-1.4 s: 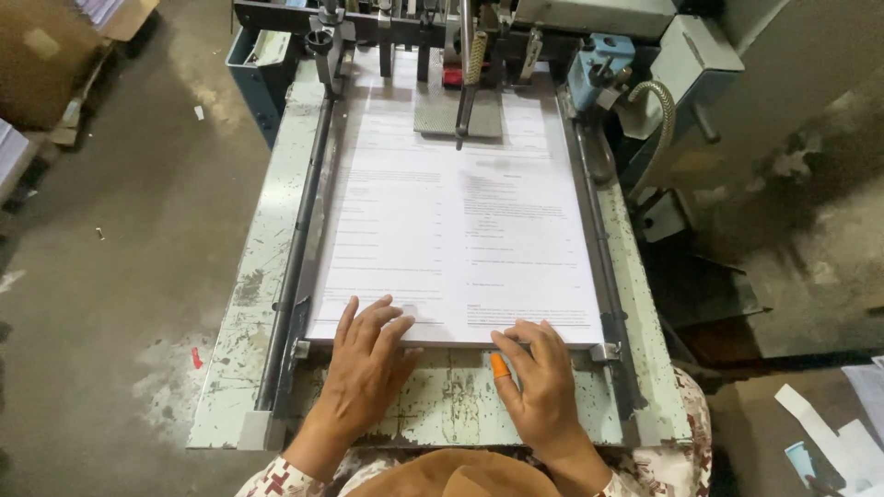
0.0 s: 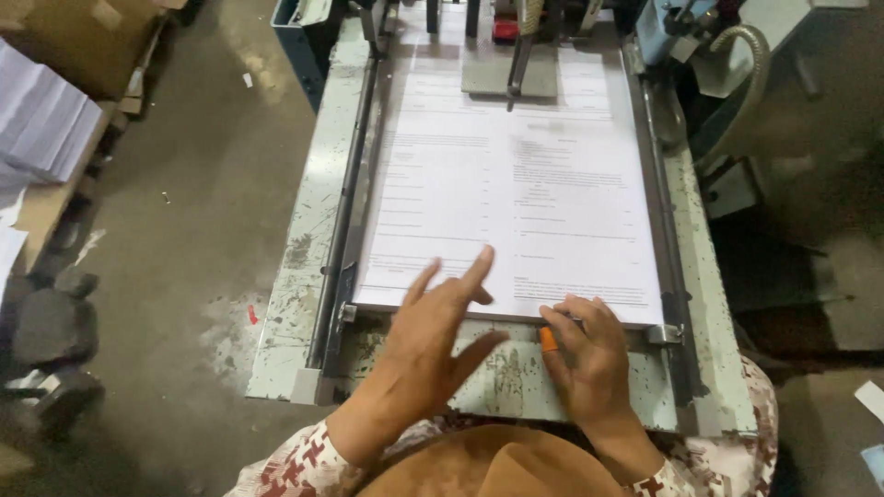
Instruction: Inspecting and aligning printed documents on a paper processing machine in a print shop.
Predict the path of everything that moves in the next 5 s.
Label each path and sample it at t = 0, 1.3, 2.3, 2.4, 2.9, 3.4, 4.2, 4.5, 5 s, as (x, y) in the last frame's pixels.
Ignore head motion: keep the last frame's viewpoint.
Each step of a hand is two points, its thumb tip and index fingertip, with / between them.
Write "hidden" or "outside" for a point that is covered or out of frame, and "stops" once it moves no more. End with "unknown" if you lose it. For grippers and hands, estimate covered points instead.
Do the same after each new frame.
left hand: (504, 335)/(482, 256) (591, 452)/(575, 334) (591, 451)/(577, 331) (591, 450)/(580, 332) (595, 446)/(579, 329) (586, 442)/(573, 331) (566, 439)/(544, 330) stops

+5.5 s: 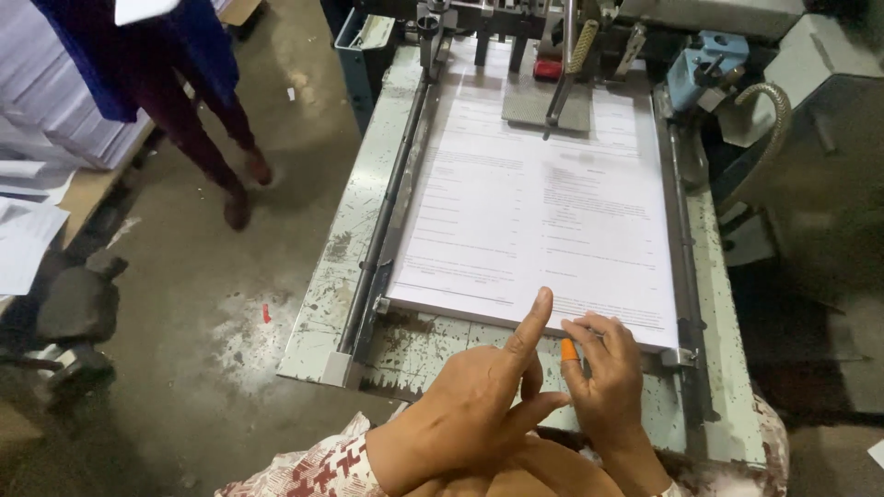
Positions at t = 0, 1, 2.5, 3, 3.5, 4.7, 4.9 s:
folded printed paper sheet: (145, 10) (145, 10) (543, 236) (564, 314) (545, 295) (539, 274) (542, 275)
left hand: (556, 403)/(543, 301) (500, 407)/(519, 370) (490, 349)/(493, 327) (484, 369)/(495, 343) (469, 365)/(484, 352) (560, 391)/(569, 354) (561, 389)/(565, 359)
right hand: (575, 352)/(567, 322) (581, 353)/(576, 322) (578, 309)/(589, 265) (591, 362)/(610, 324) (619, 345)/(611, 322) (607, 364)/(596, 337) (608, 362)/(594, 336)

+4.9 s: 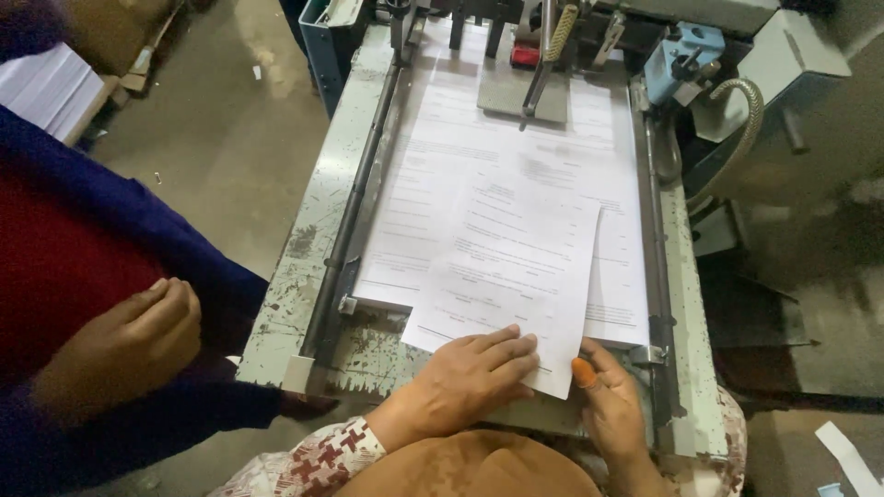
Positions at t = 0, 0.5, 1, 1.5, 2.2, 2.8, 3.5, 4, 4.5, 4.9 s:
folded printed paper sheet: (511, 279) (516, 272) (512, 274) (518, 269) (514, 268) (504, 272) (438, 247) (442, 266) (472, 264) (563, 280)
left hand: (531, 392)/(535, 360) (527, 374)/(529, 373) (543, 398)/(531, 371) (538, 398)/(523, 376) (521, 379)/(533, 331) (401, 294)/(418, 285) (303, 286)/(351, 250) (411, 337)/(398, 324) (354, 290)/(354, 289) (391, 272)/(372, 232)
right hand: (578, 361)/(565, 334) (582, 358)/(564, 336) (556, 372)/(548, 358) (551, 375)/(550, 357) (558, 369)/(553, 354) (607, 375)/(595, 349) (564, 361)/(568, 325) (546, 377)/(562, 329) (625, 409)/(623, 381) (742, 341)/(767, 321)

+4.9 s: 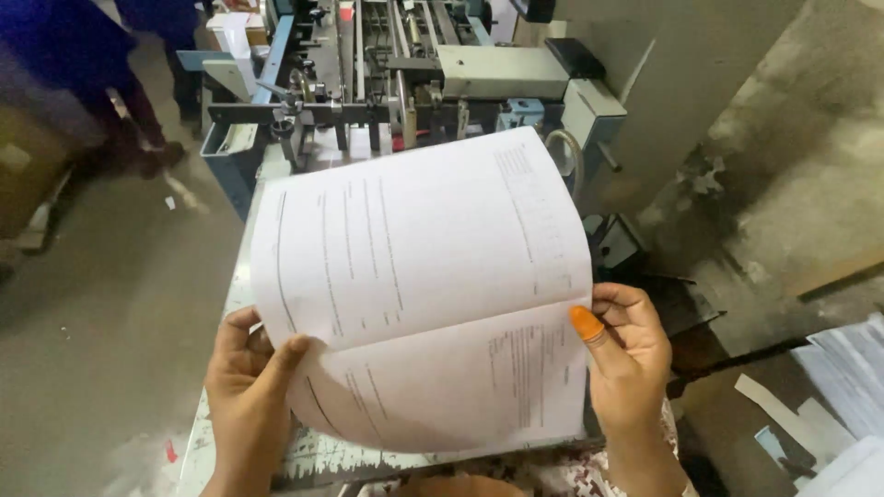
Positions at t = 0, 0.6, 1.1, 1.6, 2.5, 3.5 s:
folded printed paper sheet: (428, 301) (440, 373) (447, 362) (473, 410) (536, 376) (378, 471)
left hand: (301, 337)/(280, 309) (351, 400)/(327, 362) (332, 389)/(334, 374) (446, 397)/(431, 390) (396, 394)/(377, 417) (277, 490)/(305, 482)
right hand: (581, 312)/(593, 293) (577, 348)/(578, 306) (593, 353)/(602, 350) (537, 352)/(552, 320) (630, 277)/(645, 269) (491, 369)/(491, 353)

